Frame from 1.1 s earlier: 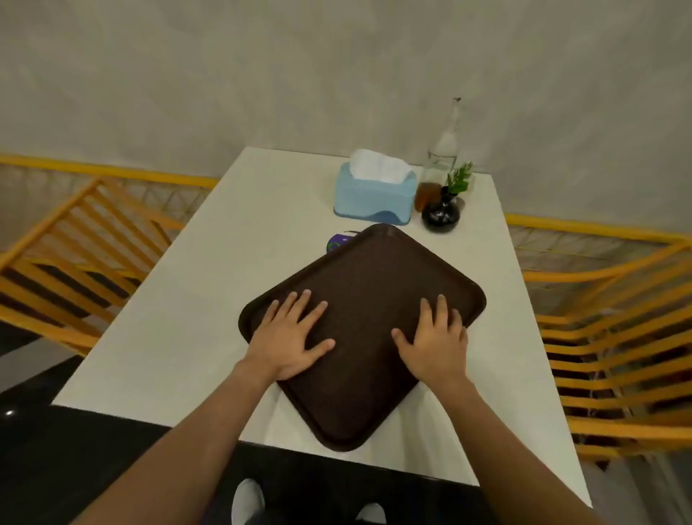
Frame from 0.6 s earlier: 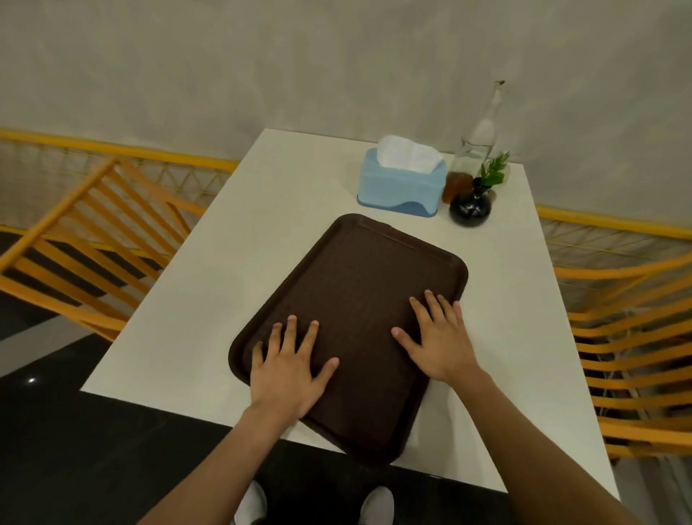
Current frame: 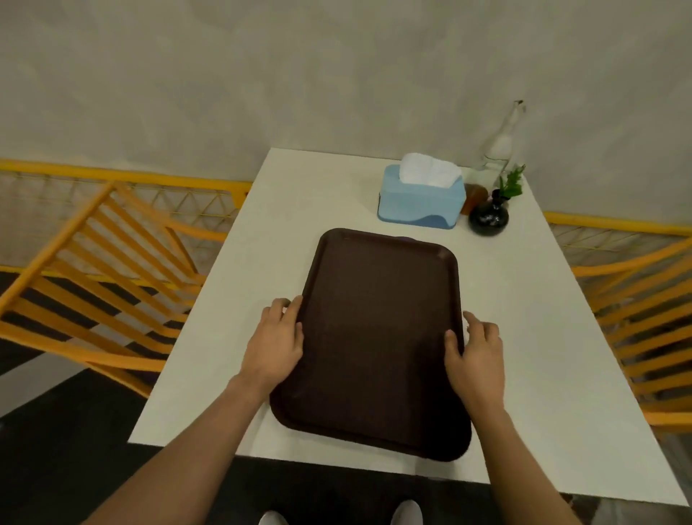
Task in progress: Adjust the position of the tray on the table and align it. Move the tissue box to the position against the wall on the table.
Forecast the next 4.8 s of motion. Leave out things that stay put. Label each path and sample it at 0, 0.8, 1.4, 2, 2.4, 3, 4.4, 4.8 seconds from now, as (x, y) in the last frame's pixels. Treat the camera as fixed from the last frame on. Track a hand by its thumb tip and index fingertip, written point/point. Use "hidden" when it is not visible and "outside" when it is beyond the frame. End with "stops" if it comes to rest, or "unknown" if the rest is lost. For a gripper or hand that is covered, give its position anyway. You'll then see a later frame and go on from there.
dark brown tray: (378, 330) (315, 296) (293, 288) (301, 283) (298, 282) (297, 282) (290, 263) (290, 263)
left hand: (300, 323)/(297, 298) (240, 307)/(231, 288) (225, 302)/(219, 279) (223, 293)/(223, 269) (222, 294)/(221, 270) (220, 291)/(218, 266) (341, 232)/(333, 204) (413, 202)/(382, 169)
right hand: (450, 332)/(466, 316) (382, 292)/(391, 273) (349, 310)/(371, 290) (356, 309)/(380, 288) (366, 306)/(375, 293) (363, 308)/(373, 294) (433, 249)/(444, 238) (446, 201)/(469, 184)

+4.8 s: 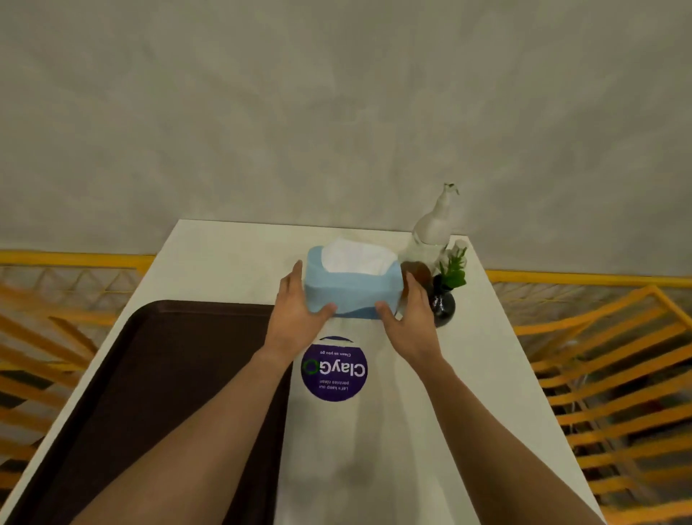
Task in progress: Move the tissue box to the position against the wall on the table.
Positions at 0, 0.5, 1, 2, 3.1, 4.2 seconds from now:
light blue tissue box: (353, 281) (353, 281) (348, 275) (195, 239) (214, 226) (214, 222)
left hand: (337, 305)/(298, 262) (340, 310)/(314, 276) (333, 300)/(311, 268) (158, 265)/(142, 229) (176, 248)/(162, 216) (179, 246)/(165, 222)
right hand: (378, 298)/(405, 273) (373, 310)/(395, 282) (371, 305)/(390, 279) (206, 268)/(237, 245) (222, 250)/(244, 237) (221, 243)/(245, 234)

